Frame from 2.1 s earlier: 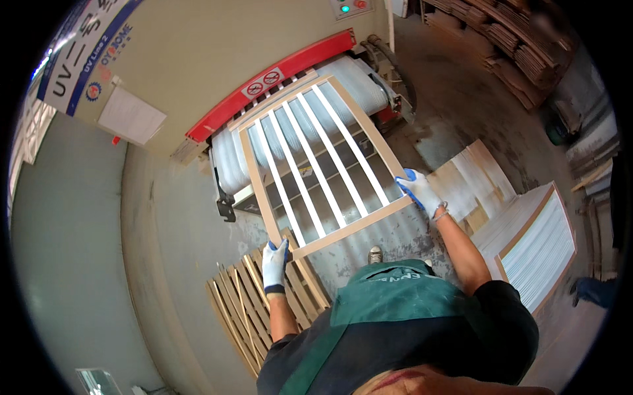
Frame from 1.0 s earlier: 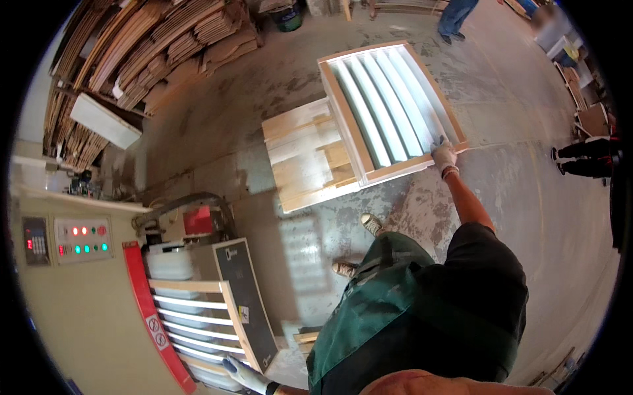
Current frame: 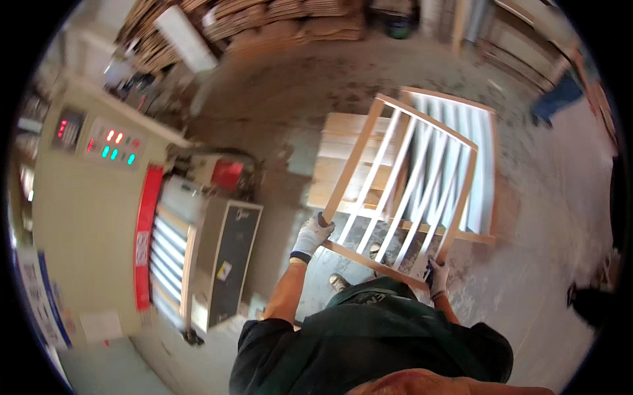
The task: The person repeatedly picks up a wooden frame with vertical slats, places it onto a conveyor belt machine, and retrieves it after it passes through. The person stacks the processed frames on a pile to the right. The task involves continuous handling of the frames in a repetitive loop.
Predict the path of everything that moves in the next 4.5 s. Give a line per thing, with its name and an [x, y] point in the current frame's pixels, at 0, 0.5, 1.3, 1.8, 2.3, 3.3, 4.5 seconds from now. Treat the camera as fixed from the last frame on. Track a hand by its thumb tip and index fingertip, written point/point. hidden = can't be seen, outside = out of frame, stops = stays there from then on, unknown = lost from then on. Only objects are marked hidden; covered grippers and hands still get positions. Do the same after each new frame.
wooden frame with white slats: [404, 188] [277, 237] [221, 311] [216, 299] [208, 287] [163, 265] [163, 265]
wooden frame with white slats: [455, 163] [455, 163] [455, 163] [455, 163] [455, 163] [451, 155] [387, 194]
left hand: [333, 225]/[324, 220] [274, 307]/[269, 307] [272, 356]/[274, 358] [259, 346]/[258, 347] [242, 336]/[243, 338] [241, 283]/[238, 279] [324, 243]/[314, 239]
right hand: [431, 257]/[432, 258] [382, 232]/[383, 229] [284, 260]/[287, 259] [274, 252]/[278, 250] [310, 234]/[310, 229] [464, 220]/[471, 219] [427, 264]/[430, 266]

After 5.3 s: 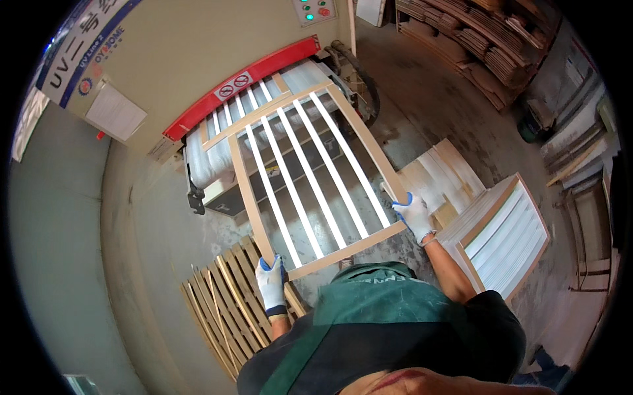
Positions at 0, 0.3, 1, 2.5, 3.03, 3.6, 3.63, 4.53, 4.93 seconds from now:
wooden frame with white slats: [309, 173] [285, 177] [281, 154] [247, 103] stops
wooden frame with white slats: [506, 240] [506, 240] [506, 240] [507, 227] [499, 226] [481, 221] [480, 220] [291, 181] [278, 171]
wooden frame with white slats: hidden hidden hidden hidden hidden hidden hidden [266, 200] [246, 193]
left hand: [278, 257]/[277, 258] [262, 256]/[261, 258] [247, 223]/[248, 231] [419, 223]/[428, 220] [436, 207]/[424, 208] [401, 206]/[392, 209] [398, 207]/[389, 212] [252, 260]/[264, 270] [243, 247]/[247, 250]
right hand: [394, 206]/[403, 199] [371, 198]/[380, 193] [374, 181]/[374, 178] [482, 294]/[488, 303] [465, 294]/[471, 301] [447, 306]/[448, 307] [448, 306]/[449, 306] [381, 205]/[385, 204] [361, 188]/[365, 189]

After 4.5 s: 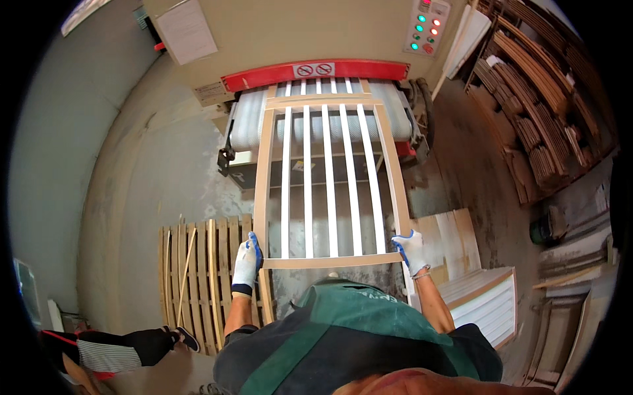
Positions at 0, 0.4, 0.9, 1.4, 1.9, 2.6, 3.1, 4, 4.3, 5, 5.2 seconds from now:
wooden frame with white slats: [329, 178] [313, 162] [312, 146] [315, 146] [319, 161] [323, 177] [326, 176] [324, 171] [326, 169] [330, 145] [322, 140]
wooden frame with white slats: [329, 181] [319, 165] [319, 150] [315, 88] [315, 88] [315, 88] [315, 88] [315, 88] [315, 88] [315, 88] hidden
left hand: [252, 234]/[258, 250] [248, 218]/[249, 223] [252, 205]/[260, 224] [256, 198]/[258, 201] [260, 225]/[261, 223] [257, 237]/[262, 240] [257, 235]/[263, 251] [255, 236]/[260, 252] [257, 232]/[261, 245] [255, 196]/[257, 211] [254, 193]/[250, 193]
right hand: [395, 239]/[398, 239] [383, 215]/[386, 218] [385, 193]/[387, 197] [387, 192]/[387, 195] [395, 213]/[395, 213] [399, 235]/[399, 233] [398, 240]/[397, 237] [396, 239]/[396, 237] [396, 229]/[395, 228] [409, 260]/[405, 259] [410, 270]/[404, 270]

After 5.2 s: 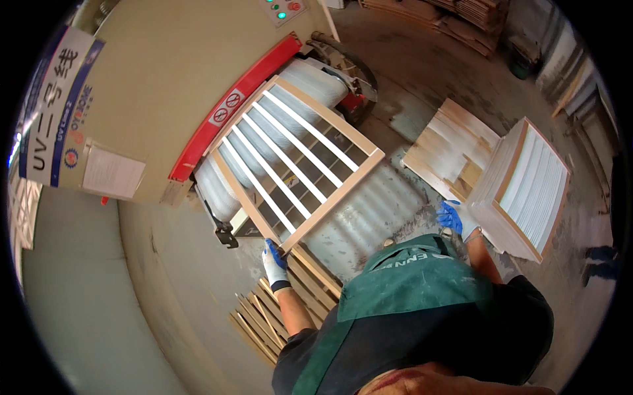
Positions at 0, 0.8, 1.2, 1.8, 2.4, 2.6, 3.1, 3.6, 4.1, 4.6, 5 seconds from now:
wooden frame with white slats: [290, 160] [262, 133] [251, 119] [251, 119] [251, 119] [251, 119] [251, 119] [251, 119] hidden hidden hidden
wooden frame with white slats: [533, 188] [533, 188] [533, 178] [530, 174] [513, 175] [494, 159] [353, 179] [299, 188] [289, 176] [284, 170] [288, 176]
wooden frame with white slats: hidden hidden hidden hidden hidden hidden [357, 193] [294, 205] [284, 193] [247, 132] [247, 132]
left hand: [277, 241]/[274, 242] [267, 230]/[259, 223] [420, 201]/[421, 203] [462, 190]/[455, 188] [441, 193]/[428, 190] [417, 207]/[405, 203] [337, 263]/[332, 265] [288, 259]/[298, 266] [274, 241]/[289, 249] [262, 234]/[279, 240] [282, 248]/[287, 248]
right hand: [447, 201]/[442, 204] [505, 240]/[504, 242] [526, 251]/[533, 257] [510, 252]/[520, 259] [499, 259]/[499, 261] [501, 244]/[503, 245] [441, 188]/[443, 186] [384, 171]/[391, 171] [381, 157]/[385, 160] [375, 146]/[373, 148] [384, 159]/[386, 161]

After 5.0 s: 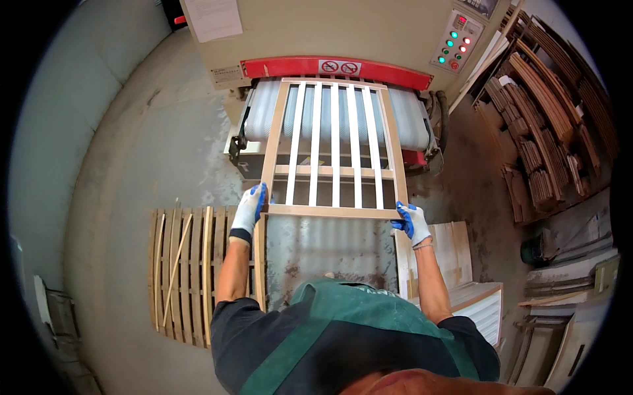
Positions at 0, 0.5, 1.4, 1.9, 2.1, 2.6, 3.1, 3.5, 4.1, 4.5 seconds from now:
wooden frame with white slats: [335, 144] [343, 175] [343, 184] [339, 182] [341, 181] [348, 162] [341, 147] [338, 126] [339, 101] [346, 87]
left hand: [264, 190]/[267, 194] [268, 225]/[271, 234] [267, 236]/[271, 248] [261, 236]/[267, 245] [266, 235]/[269, 244] [272, 208]/[272, 222] [269, 183]/[266, 195] [269, 153]/[266, 164] [305, 121]/[303, 127] [388, 196]/[383, 196]
right hand: [399, 205]/[398, 208] [410, 247]/[406, 244] [407, 261]/[405, 257] [405, 259]/[403, 255] [406, 256]/[404, 253] [411, 229]/[407, 228] [408, 265]/[402, 264] [406, 266]/[401, 269] [408, 302]/[401, 305] [411, 356]/[407, 359]

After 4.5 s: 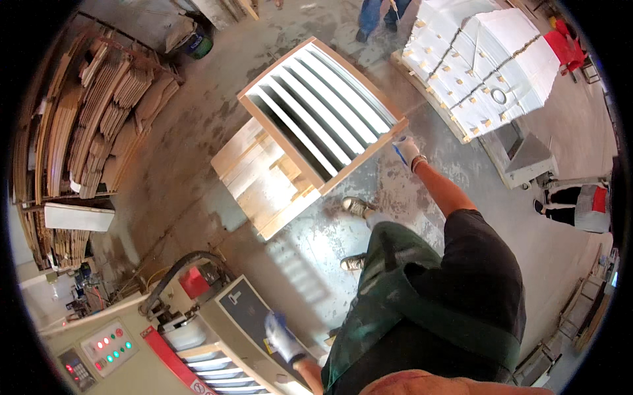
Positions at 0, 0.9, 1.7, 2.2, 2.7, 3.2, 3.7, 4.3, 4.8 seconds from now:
wooden frame with white slats: [321, 111] [312, 139] [269, 310] [302, 380] [286, 383] [279, 381] [277, 381] [290, 383] [297, 381]
wooden frame with white slats: hidden hidden [276, 340] outside outside outside outside stops
left hand: [272, 319]/[273, 313] [302, 224]/[298, 228] [346, 341]/[344, 342] [369, 366]/[372, 364] [346, 376]/[348, 372] [326, 385]/[335, 379] [324, 391]/[327, 386] [351, 378]/[354, 373] [369, 367]/[367, 368]
right hand: [392, 145]/[397, 144] [386, 172]/[391, 166] [343, 213]/[340, 207] [303, 296]/[303, 291] [277, 309]/[278, 305] [258, 304]/[259, 300] [252, 301]/[254, 300] [291, 298]/[290, 295] [309, 292]/[305, 285]

